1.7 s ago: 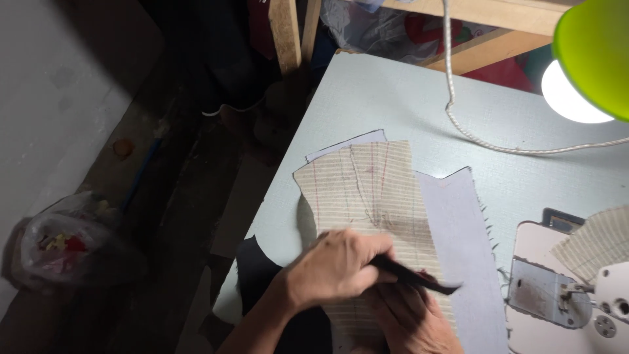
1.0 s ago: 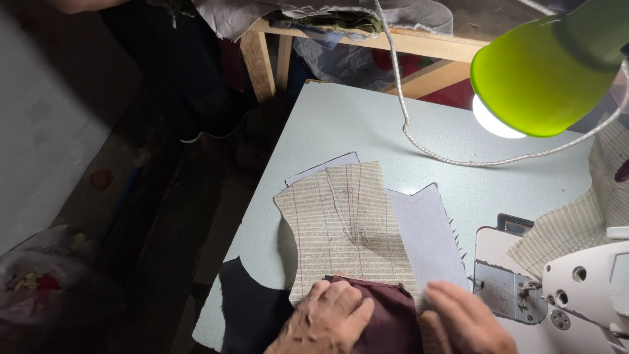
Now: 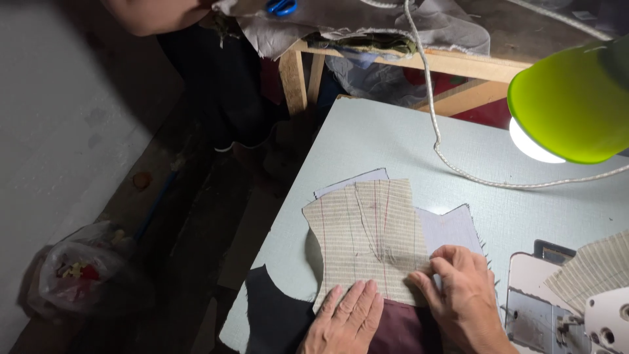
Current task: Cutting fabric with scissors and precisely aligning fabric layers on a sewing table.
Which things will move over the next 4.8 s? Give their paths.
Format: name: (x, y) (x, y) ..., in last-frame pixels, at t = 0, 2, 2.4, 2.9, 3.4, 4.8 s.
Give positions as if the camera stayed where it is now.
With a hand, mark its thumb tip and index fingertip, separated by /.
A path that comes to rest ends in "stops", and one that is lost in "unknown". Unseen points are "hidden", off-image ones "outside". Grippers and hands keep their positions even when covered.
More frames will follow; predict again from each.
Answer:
beige striped fabric panel: (371, 256) (368, 242) (363, 232) (362, 238) (375, 254) (375, 254)
left hand: (371, 324)/(381, 293) (340, 202)/(319, 188) (323, 197)/(316, 191) (315, 205)/(307, 194) (356, 216)/(356, 205) (295, 182)/(270, 161)
right hand: (412, 278)/(430, 270) (388, 277)/(389, 266) (393, 256)/(392, 233) (378, 254)/(391, 217) (383, 251)/(395, 215) (391, 235)/(389, 213)

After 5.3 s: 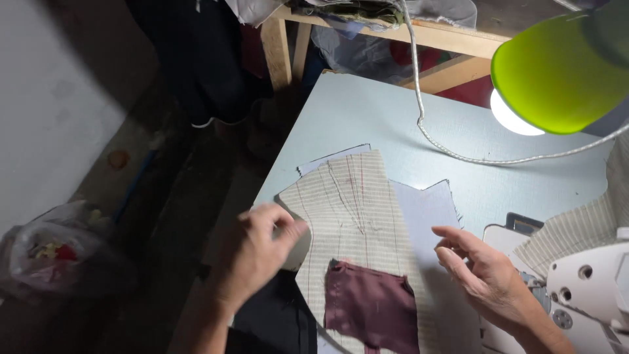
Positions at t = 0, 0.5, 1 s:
maroon pocket fabric: (371, 307) (371, 307) (369, 294)
left hand: (302, 222)/(287, 227) (326, 339)/(320, 326) unknown
right hand: (442, 252)/(433, 230) outside/(448, 320) (451, 314)/(434, 271)

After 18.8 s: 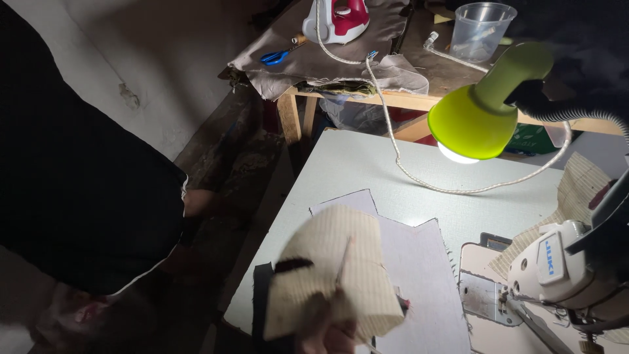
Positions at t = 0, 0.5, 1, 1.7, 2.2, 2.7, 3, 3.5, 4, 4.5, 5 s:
beige striped fabric panel: (334, 270) (284, 280) (351, 273) (361, 252) (369, 244) (372, 242) (369, 237) (361, 244) (353, 261) (356, 254) (356, 254)
maroon pocket fabric: hidden hidden hidden hidden hidden hidden hidden hidden (369, 277) (361, 277) (383, 287)

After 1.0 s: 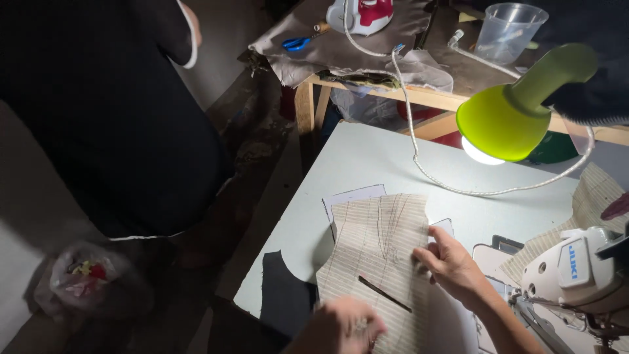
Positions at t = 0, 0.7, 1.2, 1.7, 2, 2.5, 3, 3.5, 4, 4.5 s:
beige striped fabric panel: (378, 265) (388, 244) (394, 238) (396, 235) (394, 231) (390, 236) (377, 253) (382, 247) stops
maroon pocket fabric: hidden hidden hidden hidden hidden hidden (386, 270) (380, 270) (402, 281) (402, 290)
left hand: (383, 312)/(375, 311) (385, 275)/(382, 290) (393, 265)/(389, 271) (405, 277)/(395, 272) (397, 263)/(393, 266) (403, 271)/(402, 265) (348, 268)/(335, 237) (359, 283)/(361, 238) (400, 283)/(393, 275) (387, 284)/(393, 282)
right hand: (416, 249)/(412, 239) (408, 244)/(411, 248) (417, 229)/(424, 241) (416, 232)/(425, 240) (414, 234)/(420, 238) (411, 251)/(421, 226) (399, 265)/(398, 266) (402, 276)/(399, 270) (413, 299)/(426, 306) (424, 301)/(435, 318)

